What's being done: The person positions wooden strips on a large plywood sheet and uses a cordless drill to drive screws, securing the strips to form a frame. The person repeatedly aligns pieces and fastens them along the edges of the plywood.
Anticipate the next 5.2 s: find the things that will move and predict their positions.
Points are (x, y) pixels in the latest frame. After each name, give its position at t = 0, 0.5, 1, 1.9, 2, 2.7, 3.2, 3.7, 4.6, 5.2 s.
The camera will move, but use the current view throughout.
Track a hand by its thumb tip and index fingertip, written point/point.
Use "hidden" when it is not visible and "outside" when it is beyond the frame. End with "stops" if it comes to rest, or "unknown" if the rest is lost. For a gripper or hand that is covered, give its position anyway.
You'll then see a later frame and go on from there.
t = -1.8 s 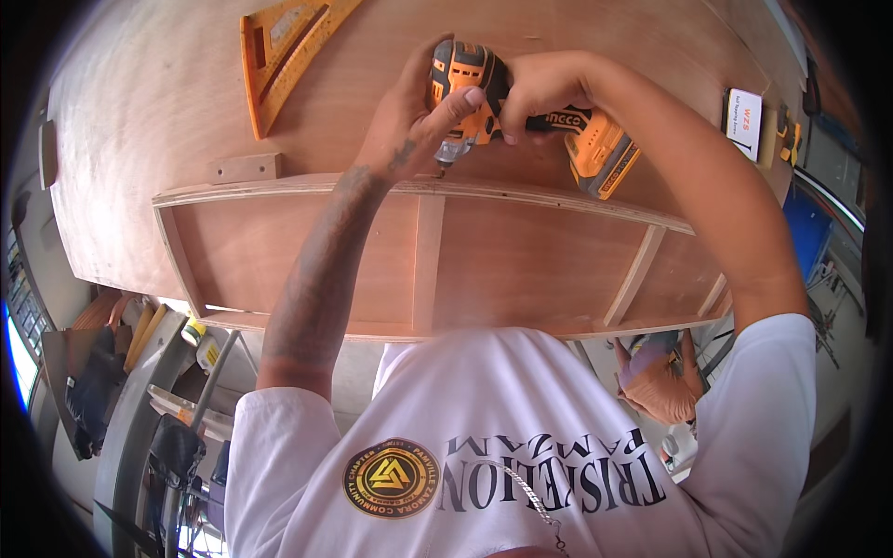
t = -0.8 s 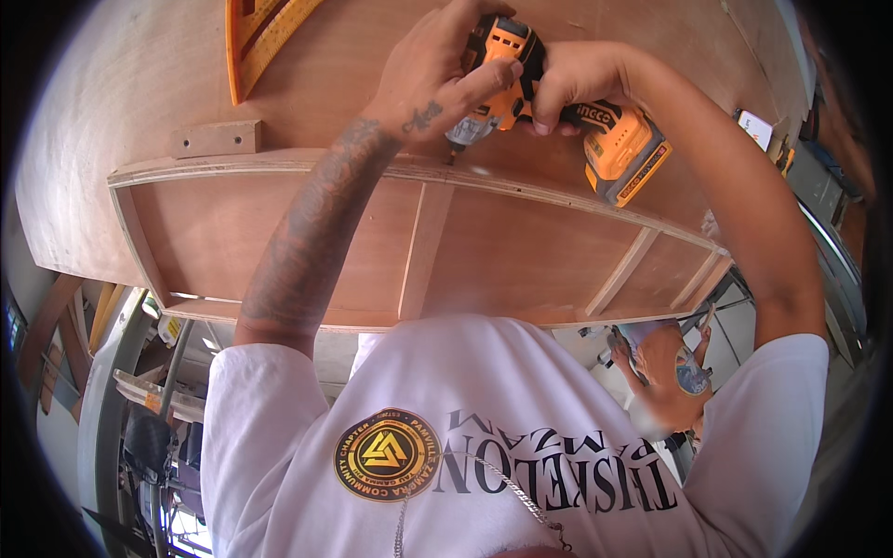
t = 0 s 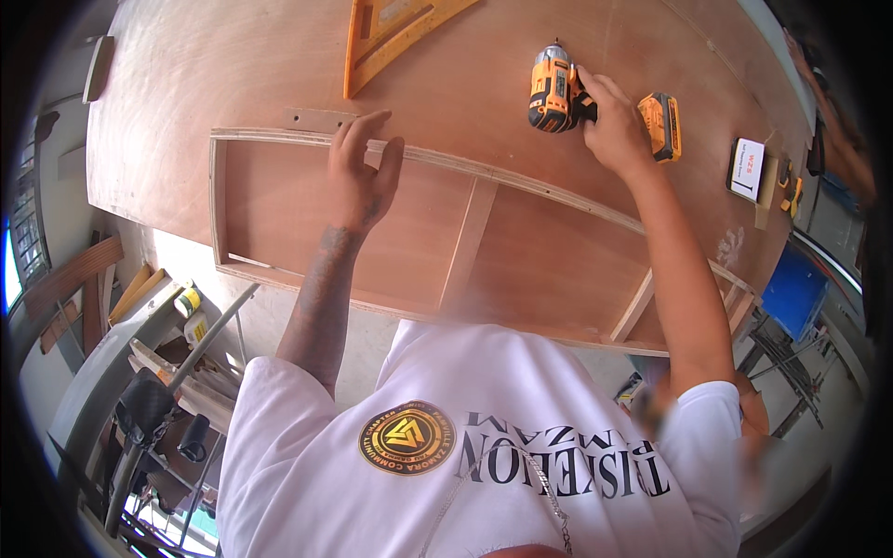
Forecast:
orange cordless impact driver: (579, 103) (594, 125) stops
orange triangular speed square: (388, 33) (395, 13) (352, 51) (435, 200) (434, 198) (436, 191) (429, 200) (427, 209) stops
left hand: (394, 139)/(389, 113) (366, 12)/(342, 14) (307, 57)/(306, 58) (396, 226)/(404, 187) (399, 225)/(409, 188) (402, 208)/(409, 186) (387, 201)/(385, 169) (431, 327)/(444, 301) (407, 313)/(369, 298) (422, 302)/(433, 291)
right hand: (588, 115)/(582, 73) (468, 368)/(455, 346) (511, 379)/(518, 365) (493, 322)/(498, 310) (496, 299)/(501, 286) (485, 289)/(492, 274) (534, 365)/(545, 353) (635, 293)/(640, 275) (750, 157)/(750, 146) (745, 146)/(748, 136)

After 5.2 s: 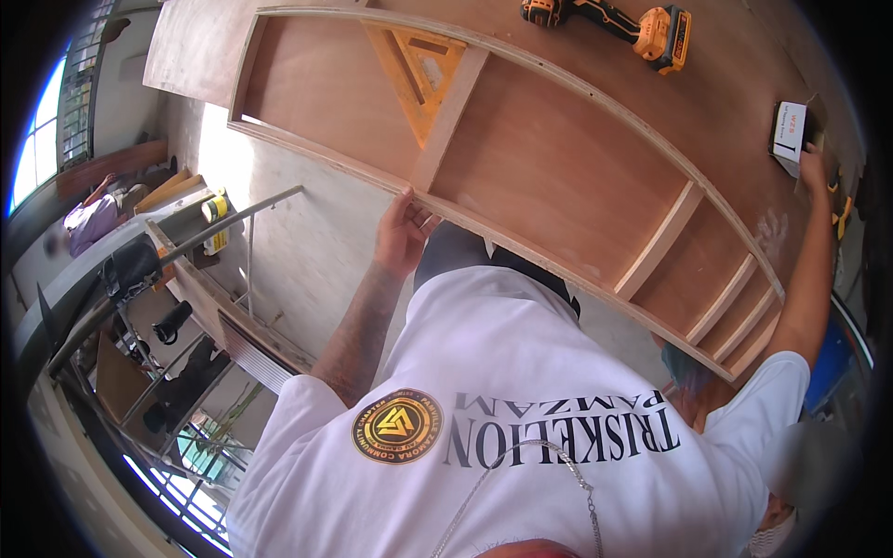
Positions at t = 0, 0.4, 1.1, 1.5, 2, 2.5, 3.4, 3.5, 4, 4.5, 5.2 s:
long wooden frame with crosspieces: (449, 121) (449, 121) (449, 121) (449, 121) (453, 122) (463, 125) (467, 95) (466, 94) (452, 90) (474, 96) (471, 90)
left hand: (405, 189)/(423, 187) (405, 187)/(418, 192) (396, 89)/(389, 78) (388, 53)/(385, 42) (313, 17)/outside (263, 36)/(264, 28) (433, 28)/(440, 20) (435, 24)/(441, 16) (457, 10)/outside (462, 11)/outside (455, 5)/outside
right hand: (798, 145)/(803, 140) (797, 143)/(803, 138) (735, 171)/(744, 157) (621, 226)/(652, 213) (587, 274)/(627, 284) (603, 274)/(631, 309) (608, 260)/(638, 292) (607, 260)/(636, 297) (581, 243)/(622, 255) (451, 150)/(472, 133) (436, 143)/(463, 131)

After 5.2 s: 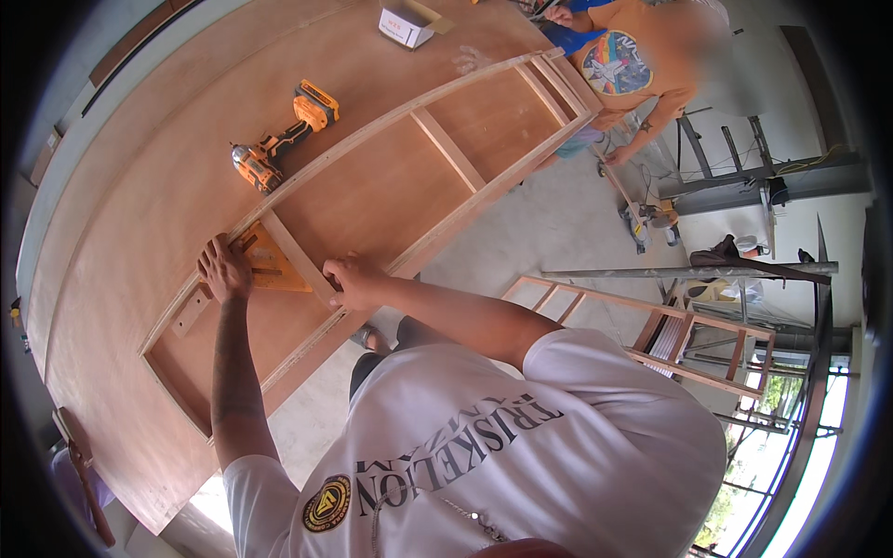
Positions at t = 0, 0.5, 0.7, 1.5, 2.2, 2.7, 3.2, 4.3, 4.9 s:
orange cordless impact driver: (283, 141) (283, 141) (283, 141) (283, 141) (283, 141) (283, 141) (283, 141) (278, 147) (424, 171)
black screw: hidden hidden hidden hidden hidden hidden (231, 113) (226, 140) (375, 47)
left hand: (235, 243)/(223, 236) (235, 246)/(222, 240) (236, 247)/(224, 241) (233, 250)/(210, 243) (287, 337)/(269, 333) (289, 296)/(275, 297) (290, 294)/(275, 295) (291, 295)/(273, 294) (293, 300)/(291, 260)
right hand: (332, 304)/(331, 280) (333, 308)/(331, 284) (332, 307)/(330, 283) (378, 162)/(378, 146) (423, 21)/(415, 18) (426, 17)/(426, 17) (231, 123)/(236, 124) (293, 152)/(249, 139) (415, 173)/(407, 126)

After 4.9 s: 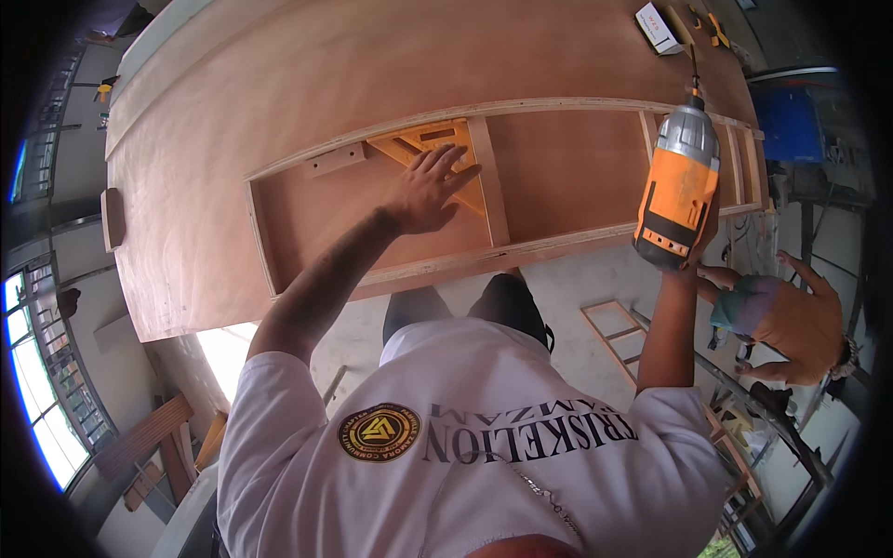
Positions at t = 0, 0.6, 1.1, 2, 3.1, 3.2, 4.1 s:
orange cordless impact driver: (677, 188) (577, 379) (500, 342) (482, 322) (486, 319) stops
orange triangular speed square: (440, 153) (452, 158) (456, 163) (461, 170) stops
black screw: (694, 60) (619, 296) (528, 279) (507, 261) stops
left hand: (454, 202)/(479, 165) (452, 182)/(488, 161) (451, 176)/(489, 155) (458, 179)/(496, 159) stops
right hand: (669, 184)/(675, 138) (556, 379)/(591, 350) (494, 343)/(506, 315) (475, 322)/(487, 293) (475, 321)/(486, 291) (476, 321)/(486, 292) (471, 319)/(485, 298)

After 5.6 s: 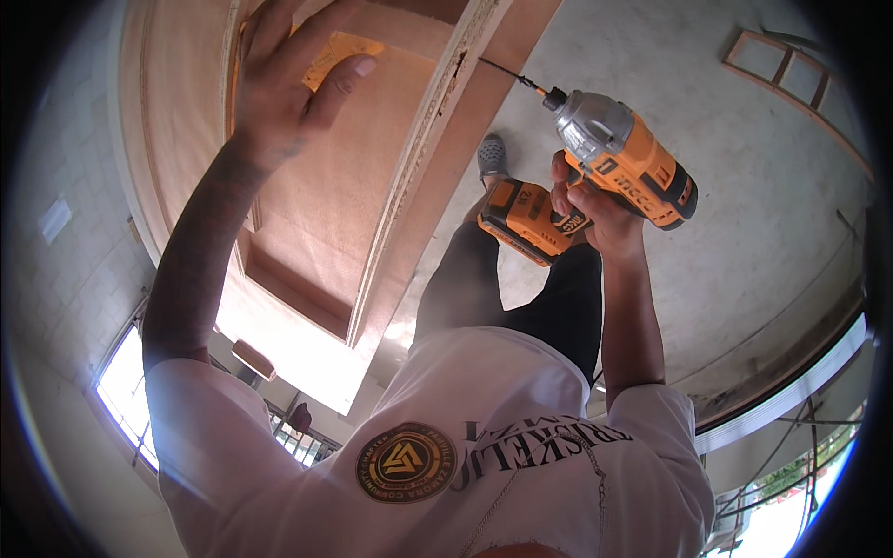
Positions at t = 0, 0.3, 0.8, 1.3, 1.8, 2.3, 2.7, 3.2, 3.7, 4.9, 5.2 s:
orange cordless impact driver: (597, 174) (599, 173) (601, 175) (603, 176) (605, 176) (641, 213) (628, 204) (627, 203) (635, 207) (618, 191) (617, 192)
long wooden frame with crosspieces: (391, 35) (391, 35) (436, 62) (441, 62) stops
left hand: (360, 56)/outside (432, 57)/(440, 16) (437, 56)/(440, 19) (438, 59)/(441, 20) (436, 58)/(439, 21) (437, 59)/(441, 23) (440, 59)/(445, 23) (441, 60)/(446, 22) (441, 57)/(444, 23) (435, 66)/(432, 29) (436, 62)/(445, 27)
right hand: (569, 190)/(571, 140) (571, 188)/(572, 135) (570, 196)/(566, 152) (567, 195)/(564, 158) (567, 196)/(565, 167) (609, 230)/(610, 193) (582, 232)/(590, 188) (593, 240)/(601, 178) (597, 247)/(611, 188) (573, 214)/(584, 178) (572, 217)/(580, 177)

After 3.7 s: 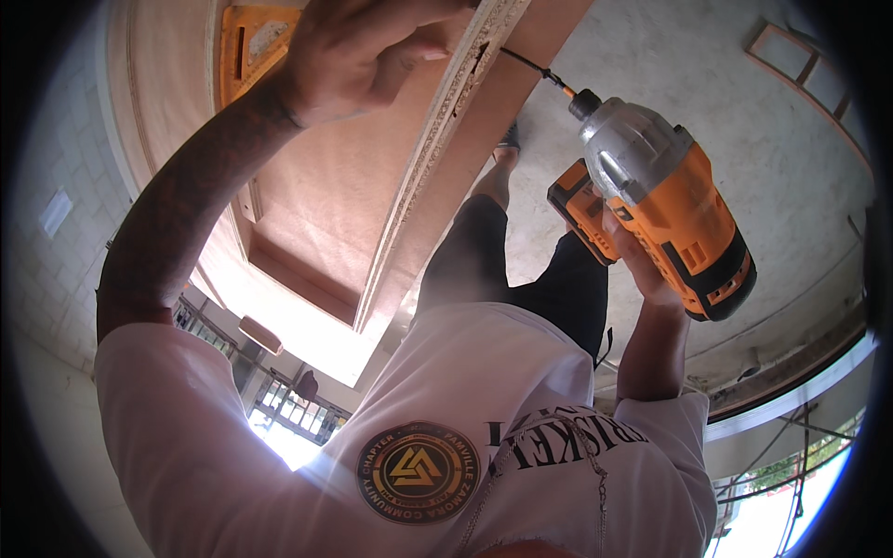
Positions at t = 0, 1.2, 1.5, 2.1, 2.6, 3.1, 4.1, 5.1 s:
orange cordless impact driver: (656, 206) (640, 189) (638, 189) (631, 193) (621, 193) (623, 184) (622, 173) (658, 204)
long wooden frame with crosspieces: (458, 49) (452, 50) (457, 49) (466, 56) (462, 60) (467, 63) (474, 65) (464, 44)
black screw: (525, 61) (522, 64) (522, 67) (517, 77) (505, 79) (506, 61) (506, 43) hidden
left hand: (453, 40)/(457, 0) (447, 50)/(443, 7) (448, 44)/(459, 5) (416, 41)/(464, 15) (415, 48)/(452, 25) (428, 56)/(454, 35) (418, 62)/(460, 44) (430, 47)/(465, 6)
right hand: (612, 244)/(633, 185) (591, 209)/(604, 171) (590, 211)/(600, 169) (599, 200)/(602, 172) (633, 206)/(610, 159) (587, 187)/(586, 126) (574, 169)/(573, 118) (618, 196)/(629, 145)

